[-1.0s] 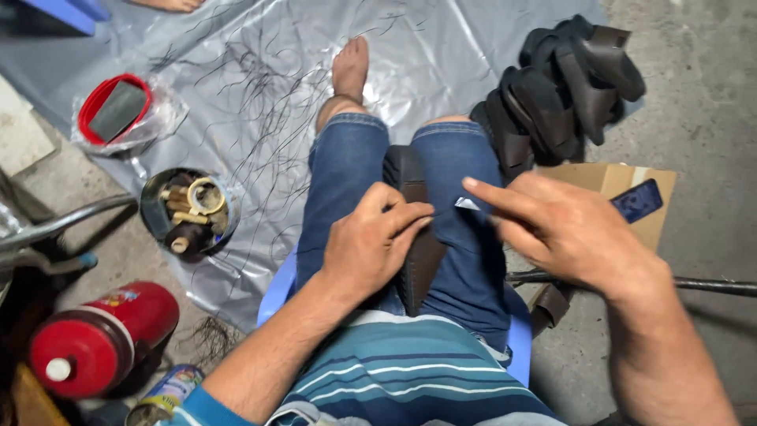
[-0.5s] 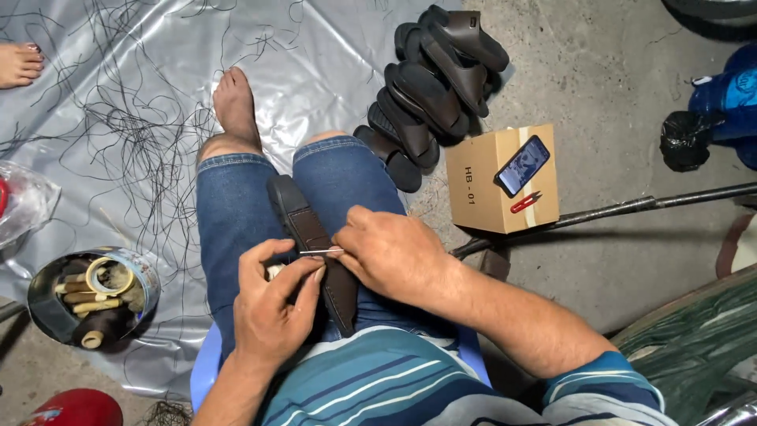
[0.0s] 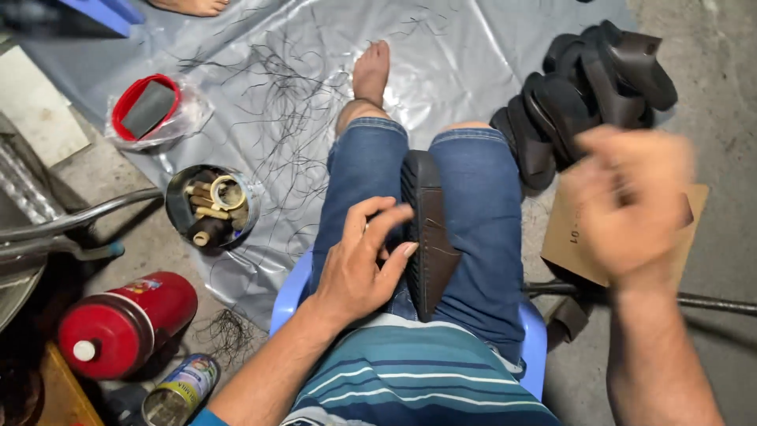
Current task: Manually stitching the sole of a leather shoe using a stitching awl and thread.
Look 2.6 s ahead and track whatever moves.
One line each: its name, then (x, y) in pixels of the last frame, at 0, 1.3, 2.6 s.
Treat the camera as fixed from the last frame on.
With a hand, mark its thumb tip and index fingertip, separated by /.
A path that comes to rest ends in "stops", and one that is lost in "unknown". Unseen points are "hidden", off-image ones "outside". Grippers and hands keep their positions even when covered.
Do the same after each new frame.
black stitching thread: (447, 251) (437, 216) (422, 209)
left hand: (409, 245)/(405, 210) (286, 191)/(307, 211) (416, 243)/(410, 220)
right hand: (557, 180)/(573, 151) (486, 232)/(463, 195) (445, 219)/(427, 203)

